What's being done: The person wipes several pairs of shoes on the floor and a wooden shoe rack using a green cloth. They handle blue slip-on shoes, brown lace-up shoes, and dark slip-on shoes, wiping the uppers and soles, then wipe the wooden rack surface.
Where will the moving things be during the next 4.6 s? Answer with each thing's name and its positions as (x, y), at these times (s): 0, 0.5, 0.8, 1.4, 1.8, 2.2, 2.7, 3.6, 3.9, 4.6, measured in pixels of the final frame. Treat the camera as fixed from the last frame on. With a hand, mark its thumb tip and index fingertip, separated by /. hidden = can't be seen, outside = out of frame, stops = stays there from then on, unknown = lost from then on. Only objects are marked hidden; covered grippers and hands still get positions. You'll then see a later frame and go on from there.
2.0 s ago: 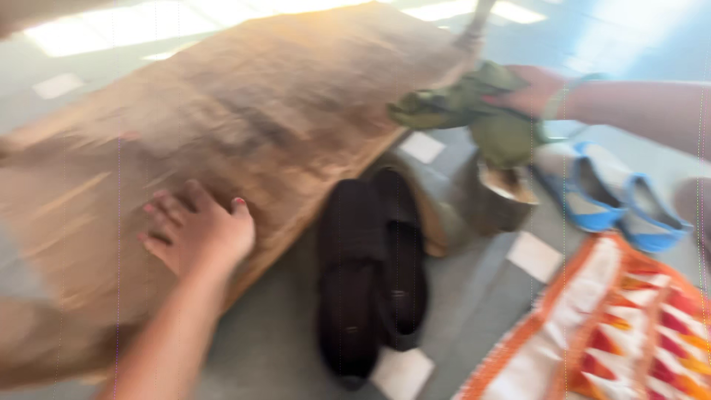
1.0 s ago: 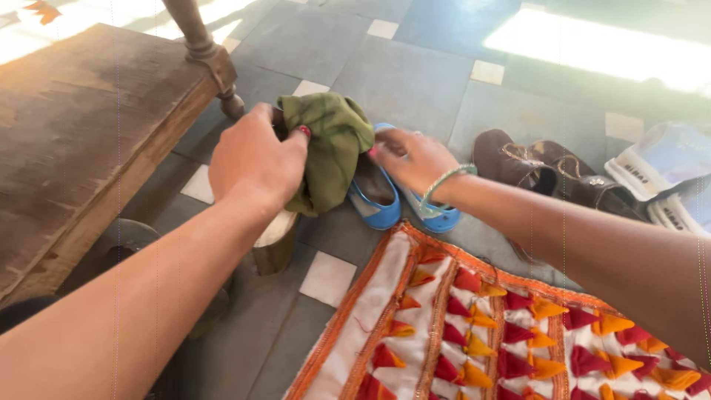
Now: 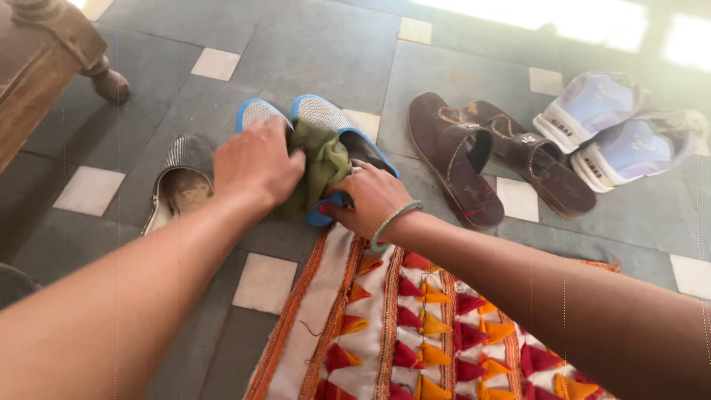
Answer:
green cloth: (317, 164) (169, 119) (53, 138) (220, 180) (221, 181) (253, 184) (247, 208) outside outside outside
metallic grey pointed heeled shoe: (181, 183) (181, 183) (181, 183) (270, 230) (301, 242) (291, 231) (246, 145) (171, 140) (121, 47) outside
left hand: (300, 148)/(280, 133) (105, 88)/(81, 101) outside/(1, 158) (217, 183)/(187, 174) (261, 201)/(242, 184) (251, 188)/(234, 166) (260, 246)/(238, 225) outside outside outside
right hand: (327, 210)/(327, 194) (311, 200)/(311, 166) (187, 249)/(202, 202) (273, 246)/(273, 237) (296, 251)/(293, 243) (298, 249)/(287, 239) (305, 247)/(288, 240) (68, 59)/(49, 54) outside outside

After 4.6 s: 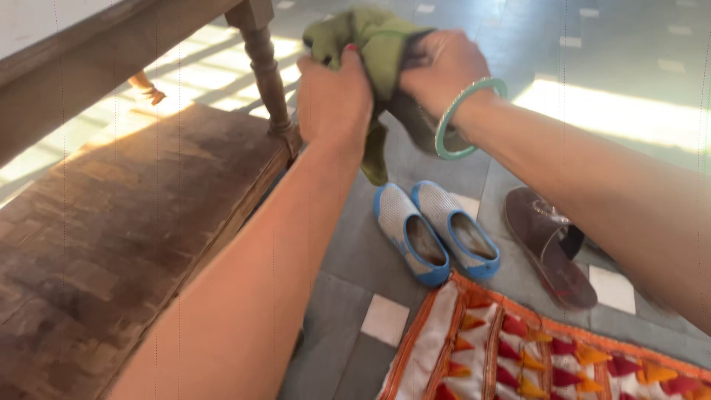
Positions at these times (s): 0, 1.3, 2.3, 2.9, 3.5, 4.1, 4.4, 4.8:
green cloth: (367, 50) (357, 42) (393, 81) (394, 83) (400, 78) (374, 87) (346, 105) (351, 88)
metallic grey pointed heeled shoe: (420, 117) (429, 182) (454, 204) (455, 208) (457, 211) (439, 191) (417, 176) (415, 174)
left hand: (352, 46)/(318, 61) (375, 58)/(346, 53) (413, 126)/(383, 96) (410, 121)/(369, 94) (413, 110)/(379, 94) (376, 94)/(349, 69) (345, 82)/(332, 75) (352, 99)/(333, 76)
right hand: (407, 81)/(409, 64) (385, 32)/(367, 41) (388, 33)/(365, 45) (412, 34)/(383, 42) (421, 42)/(393, 54) (390, 35)/(358, 52) (387, 44)/(361, 64) (386, 34)/(362, 55)

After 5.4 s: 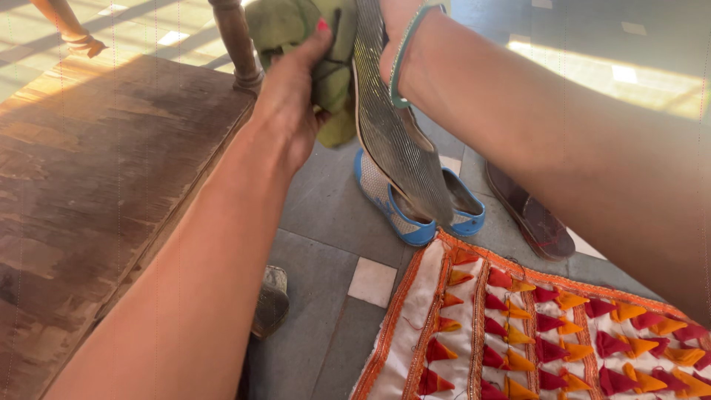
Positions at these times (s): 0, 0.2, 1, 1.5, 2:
green cloth: (311, 56) (314, 42) (243, 125) (244, 127) (325, 153)
metallic grey pointed heeled shoe: (394, 128) (385, 131) (303, 147) (344, 211) (337, 213)
left hand: (318, 25)/(331, 34) (318, 15)/(334, 25) (257, 126)/(252, 132) (217, 143)/(206, 115) (302, 161)/(288, 138)
right hand: outside/(332, 12) outside/(316, 14) (286, 131)/(301, 130) (356, 229)/(347, 221) (326, 244)/(340, 202)

